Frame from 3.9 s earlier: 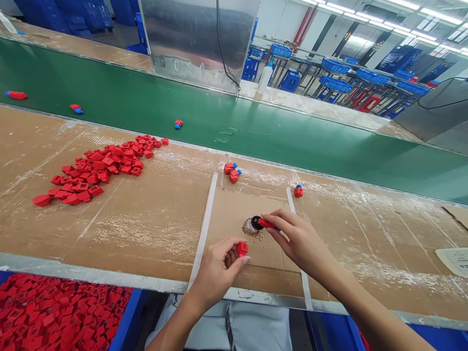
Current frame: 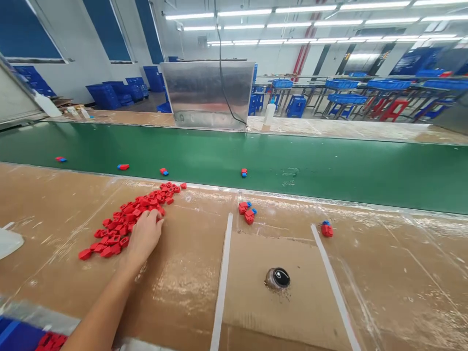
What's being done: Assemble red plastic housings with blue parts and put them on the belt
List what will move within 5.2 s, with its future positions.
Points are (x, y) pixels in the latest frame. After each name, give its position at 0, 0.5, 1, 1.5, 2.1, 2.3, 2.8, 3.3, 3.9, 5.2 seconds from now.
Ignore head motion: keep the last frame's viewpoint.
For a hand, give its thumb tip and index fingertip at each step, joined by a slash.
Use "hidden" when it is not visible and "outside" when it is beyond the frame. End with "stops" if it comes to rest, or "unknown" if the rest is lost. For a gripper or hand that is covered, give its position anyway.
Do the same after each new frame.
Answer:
small red plastic housing: hidden (167, 243) (184, 272) (213, 286) (265, 300) (262, 305) (266, 312) (266, 313) (265, 311) (270, 325)
red plastic body with blue tip: (244, 173) (244, 173) (277, 186) (350, 281) (317, 293) (306, 285) (297, 287) (290, 289) (289, 288) (278, 332)
left hand: (163, 219)/(162, 222) (168, 238)/(170, 241) (186, 271)/(193, 266) (220, 291)/(218, 286) (273, 313)/(270, 296) (268, 313)/(269, 302) (273, 324)/(273, 314) (273, 324)/(274, 317) (272, 322)/(274, 315) (274, 335)/(282, 340)

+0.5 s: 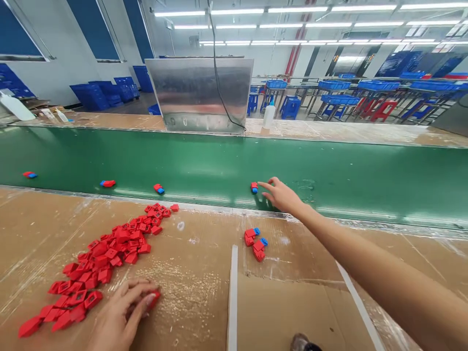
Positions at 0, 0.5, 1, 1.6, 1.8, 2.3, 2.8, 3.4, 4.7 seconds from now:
small red plastic housing: (153, 299) (175, 348) outside outside outside outside outside outside outside
red plastic body with blue tip: (254, 187) (295, 212) outside outside outside outside outside outside outside
left hand: (154, 295)/(157, 293) (178, 347)/(189, 333) outside outside outside outside outside outside outside
right hand: (266, 193)/(262, 186) (290, 212)/(286, 206) outside/(375, 319) outside outside outside outside outside outside

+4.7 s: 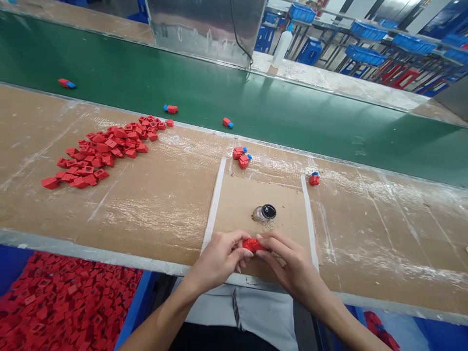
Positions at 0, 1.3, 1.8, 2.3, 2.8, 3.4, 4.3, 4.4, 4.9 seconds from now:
small red plastic housing: hidden hidden hidden (146, 161) (164, 202) (177, 207) (214, 223) (232, 228) (246, 233)
red plastic body with blue tip: (227, 123) (227, 123) (227, 123) (227, 123) (270, 126) (352, 217) (308, 205) (300, 206) (287, 211)
left hand: (250, 251)/(256, 254) (244, 244)/(246, 224) (160, 146)/(154, 135) (149, 162)/(152, 159) (160, 206)/(173, 195) (176, 208)/(177, 212) (217, 226)/(216, 220) (234, 228)/(230, 225) (252, 239)/(251, 228)
right hand: (261, 248)/(254, 249) (279, 250)/(272, 243) unknown

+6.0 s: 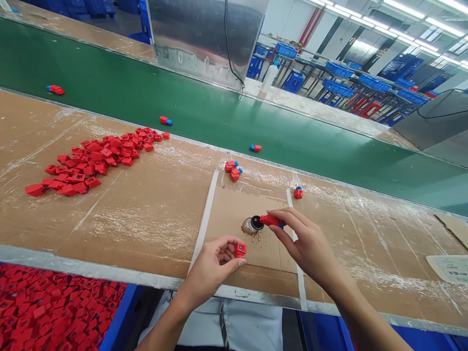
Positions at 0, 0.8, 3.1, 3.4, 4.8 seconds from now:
red plastic body with blue tip: (271, 221) (252, 252) hidden hidden hidden
small red plastic housing: hidden hidden hidden (157, 199) (232, 246)
red plastic body with blue tip: (255, 148) (255, 148) (290, 161) (292, 157) (270, 224)
right hand: (274, 225)/(267, 215) (256, 255)/(248, 251) (292, 154)/(296, 155) (287, 155)/(291, 155) (271, 225)/(264, 219)

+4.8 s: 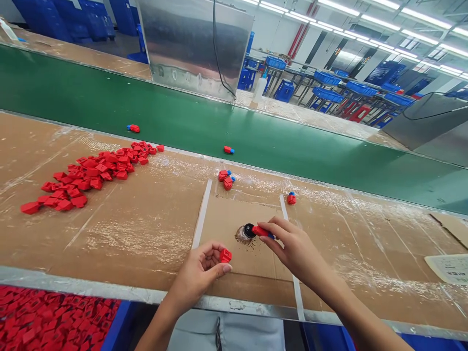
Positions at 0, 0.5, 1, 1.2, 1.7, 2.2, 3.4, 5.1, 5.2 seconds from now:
small red plastic housing: (225, 256) (225, 258) (227, 251) (233, 252) (233, 257) (234, 261) (230, 262) hidden hidden
red plastic body with blue tip: (263, 232) (259, 233) (261, 230) (266, 226) (263, 235) (247, 256) (240, 263) hidden hidden
small red plastic housing: hidden hidden hidden hidden hidden hidden hidden (173, 224) (184, 223)
red plastic body with blue tip: (228, 150) (228, 150) (228, 150) (228, 150) (228, 150) (228, 150) (228, 150) (295, 162) (299, 166)
left hand: (233, 263)/(229, 256) (232, 266)/(228, 260) (235, 258)/(231, 251) (239, 261)/(237, 253) (239, 266)/(238, 257) (241, 270)/(240, 261) (235, 269)/(237, 271) (174, 226)/(172, 225) (186, 223)/(187, 215)
right hand: (262, 234)/(256, 228) (259, 234)/(254, 231) (261, 233)/(256, 227) (267, 226)/(261, 219) (265, 238)/(259, 228) (252, 262)/(243, 252) (244, 266)/(233, 267) (291, 159)/(291, 161) (300, 159)/(296, 160)

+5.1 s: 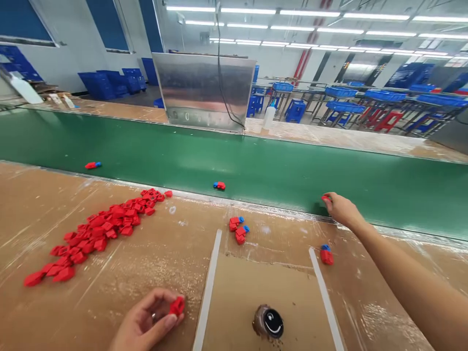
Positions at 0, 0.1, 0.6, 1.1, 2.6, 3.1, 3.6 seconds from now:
small red plastic housing: (177, 306) (189, 309) outside outside outside outside outside
red plastic body with blue tip: (326, 199) (333, 207) outside outside outside outside outside
left hand: (177, 314)/(176, 305) (190, 314)/(194, 292) outside outside outside outside outside
right hand: (321, 196)/(320, 197) (334, 198)/(327, 198) outside/(320, 324) (308, 350)/(296, 326) (299, 349)/(289, 326) outside outside

